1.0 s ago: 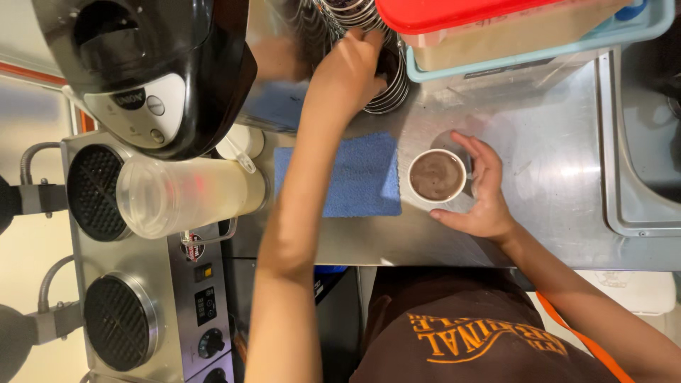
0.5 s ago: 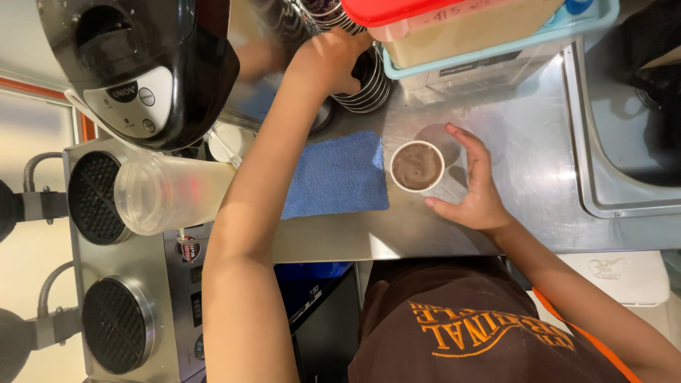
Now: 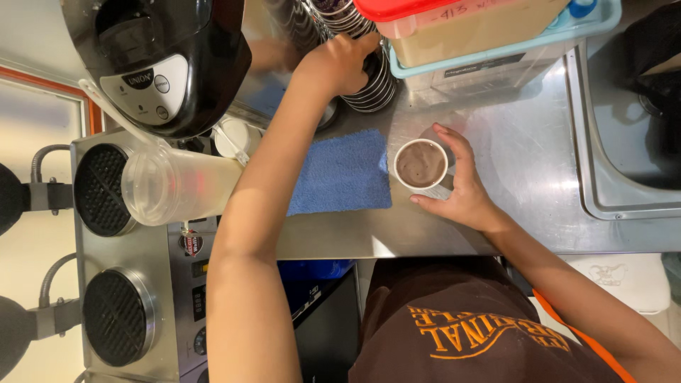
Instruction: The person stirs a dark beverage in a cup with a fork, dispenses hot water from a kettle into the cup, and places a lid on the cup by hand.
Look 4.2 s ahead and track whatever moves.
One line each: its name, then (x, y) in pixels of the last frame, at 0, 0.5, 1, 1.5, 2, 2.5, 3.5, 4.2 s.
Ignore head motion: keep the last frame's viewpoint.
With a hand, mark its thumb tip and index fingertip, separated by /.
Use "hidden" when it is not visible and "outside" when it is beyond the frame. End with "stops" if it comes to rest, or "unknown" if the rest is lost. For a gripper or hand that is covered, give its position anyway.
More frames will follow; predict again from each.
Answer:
black plastic cup lid: hidden hidden (336, 37) (399, 156) (397, 179) (421, 153) (422, 145) (418, 150)
left hand: (355, 71)/(368, 44) (352, 73)/(369, 60) (342, 56)/(356, 32) (370, 162)/(354, 132) (407, 234)/(375, 159) (441, 180)/(429, 119) (404, 139)/(406, 121) (399, 141)/(409, 128)
right hand: (413, 199)/(439, 131) (422, 194)/(447, 133) (429, 184)/(453, 127) (438, 176)/(453, 119) (420, 178)/(410, 141) (474, 156)/(468, 135) (440, 139)/(439, 118) (437, 142)/(435, 121)

